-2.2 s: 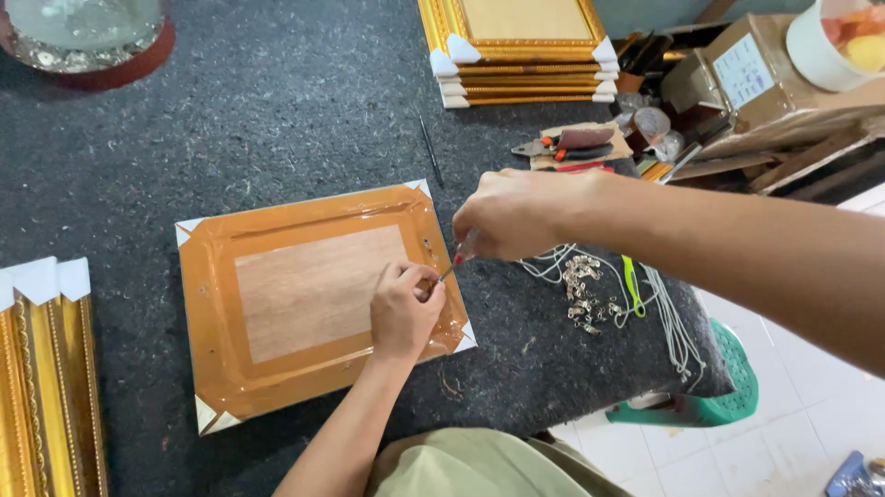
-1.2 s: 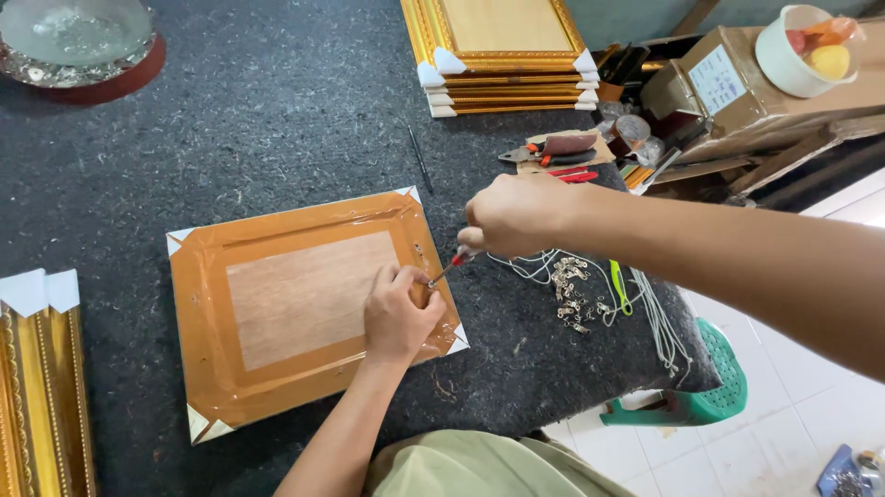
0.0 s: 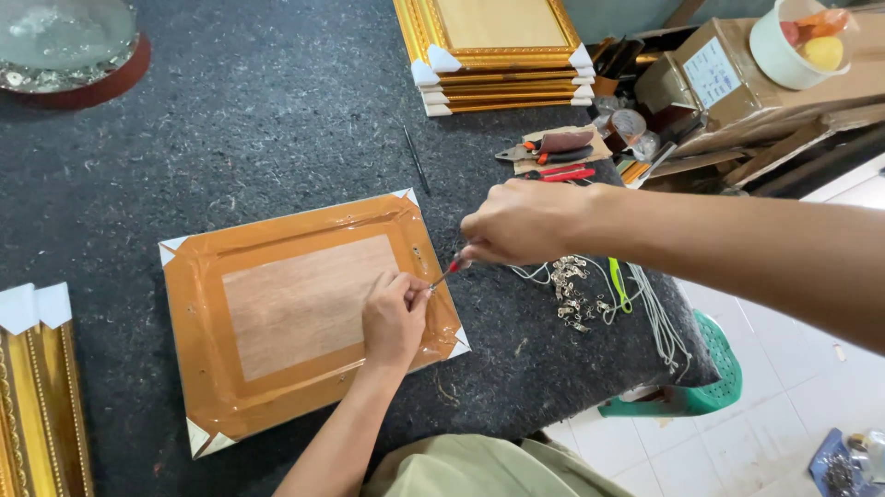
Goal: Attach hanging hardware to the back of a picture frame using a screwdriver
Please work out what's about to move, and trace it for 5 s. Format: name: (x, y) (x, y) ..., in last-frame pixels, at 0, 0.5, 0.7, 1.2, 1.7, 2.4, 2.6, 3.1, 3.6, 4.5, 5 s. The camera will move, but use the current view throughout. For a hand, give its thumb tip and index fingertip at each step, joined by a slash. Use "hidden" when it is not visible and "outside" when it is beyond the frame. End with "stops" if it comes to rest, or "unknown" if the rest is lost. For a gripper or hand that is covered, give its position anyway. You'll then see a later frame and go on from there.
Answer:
screwdriver with clear and red handle: (455, 265) (460, 260) (454, 266) (453, 260) (456, 259) (475, 248) (477, 251) (462, 261) (451, 266) stops
right hand: (469, 251)/(479, 244) (510, 237)/(475, 232) (485, 252)/(469, 248) (458, 251)/(471, 244) (460, 247)/(487, 228) (472, 231)/(494, 220) (479, 234)/(504, 221) (505, 238)/(489, 241) (457, 249)/(469, 245) (471, 255)/(485, 240) (457, 252)/(471, 251)

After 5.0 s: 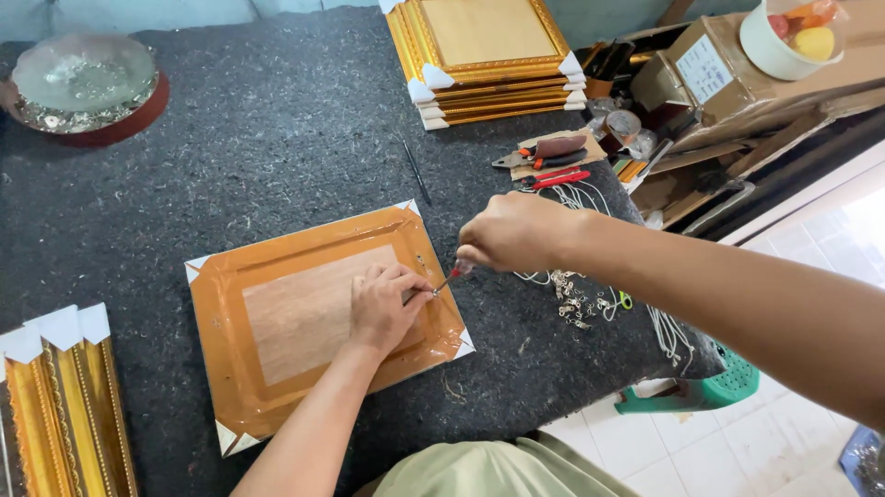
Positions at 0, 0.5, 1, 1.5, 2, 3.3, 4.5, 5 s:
right hand: (463, 260)/(476, 257) (493, 254)/(471, 259) (448, 259)/(445, 251) (489, 244)/(480, 245) (450, 257)/(466, 253) (489, 251)/(466, 261) (468, 254)/(465, 247) (495, 248)/(464, 265)

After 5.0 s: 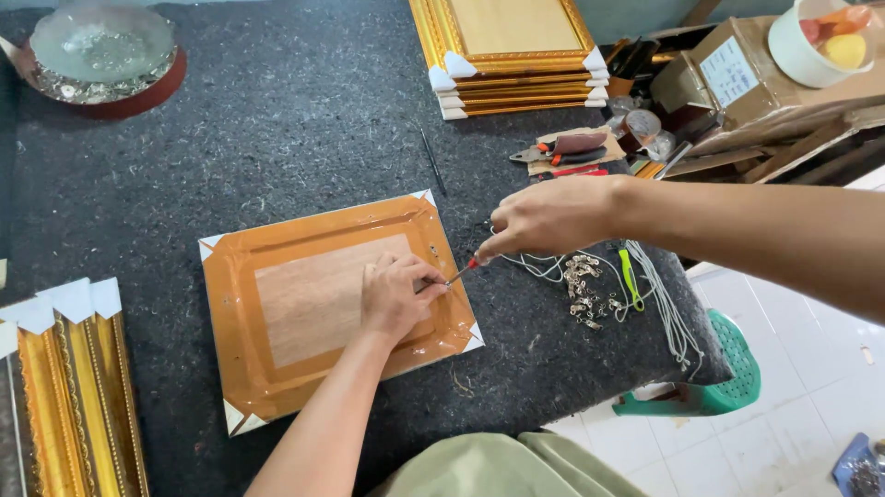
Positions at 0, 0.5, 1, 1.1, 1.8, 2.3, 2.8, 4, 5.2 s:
right hand: (516, 244)/(483, 259) (497, 227)/(503, 248) (525, 248)/(499, 247) (523, 250)/(501, 246) (521, 249)/(511, 234) (517, 247)/(513, 230) (511, 256)/(508, 235) (533, 260)/(511, 249) (507, 259)/(489, 263)

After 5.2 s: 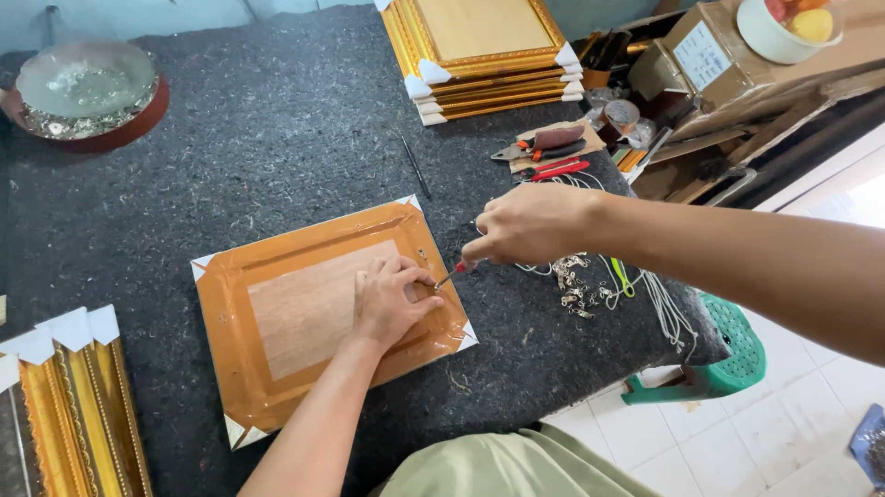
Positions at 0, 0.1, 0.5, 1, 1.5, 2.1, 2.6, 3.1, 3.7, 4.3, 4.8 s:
right hand: (488, 250)/(473, 256) (477, 255)/(473, 253) (484, 260)/(513, 265) (486, 250)/(469, 254) (472, 255)/(481, 242) (484, 251)/(468, 255) (476, 253)/(464, 257) (469, 248)/(471, 251) (503, 239)/(479, 251) (486, 239)/(482, 217) (473, 238)/(503, 250)

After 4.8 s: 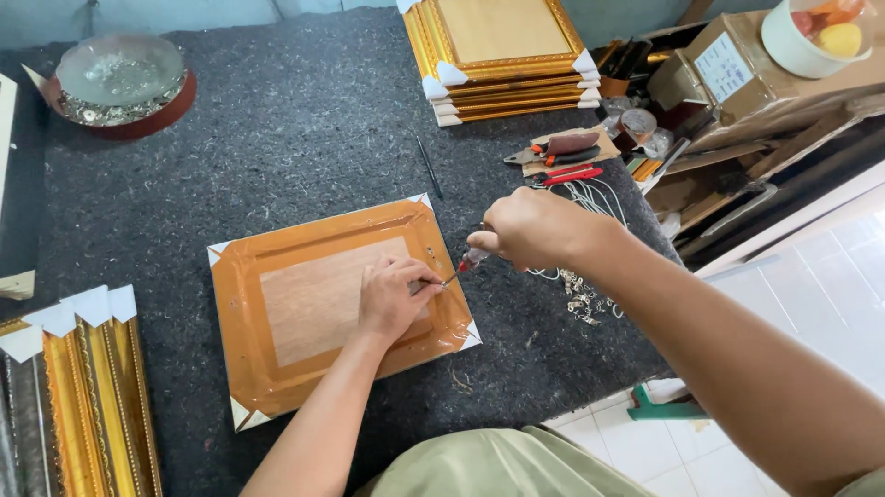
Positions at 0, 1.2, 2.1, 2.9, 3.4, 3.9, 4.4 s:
right hand: (477, 241)/(506, 254) (491, 246)/(478, 249) (495, 242)/(492, 232) (504, 245)/(482, 243) (480, 230)/(495, 246) (474, 233)/(476, 246) (501, 245)/(477, 254)

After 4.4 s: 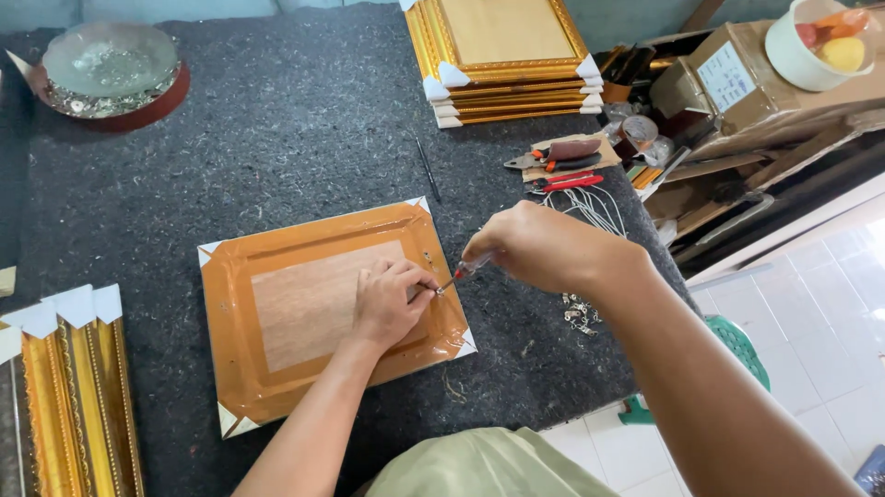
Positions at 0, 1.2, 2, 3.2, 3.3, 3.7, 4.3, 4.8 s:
right hand: (502, 259)/(477, 267) (487, 260)/(476, 257) (506, 264)/(479, 263) (507, 258)/(482, 252) (509, 255)/(485, 259) (496, 258)/(496, 253) (488, 261)/(498, 262) (482, 249)/(494, 266)

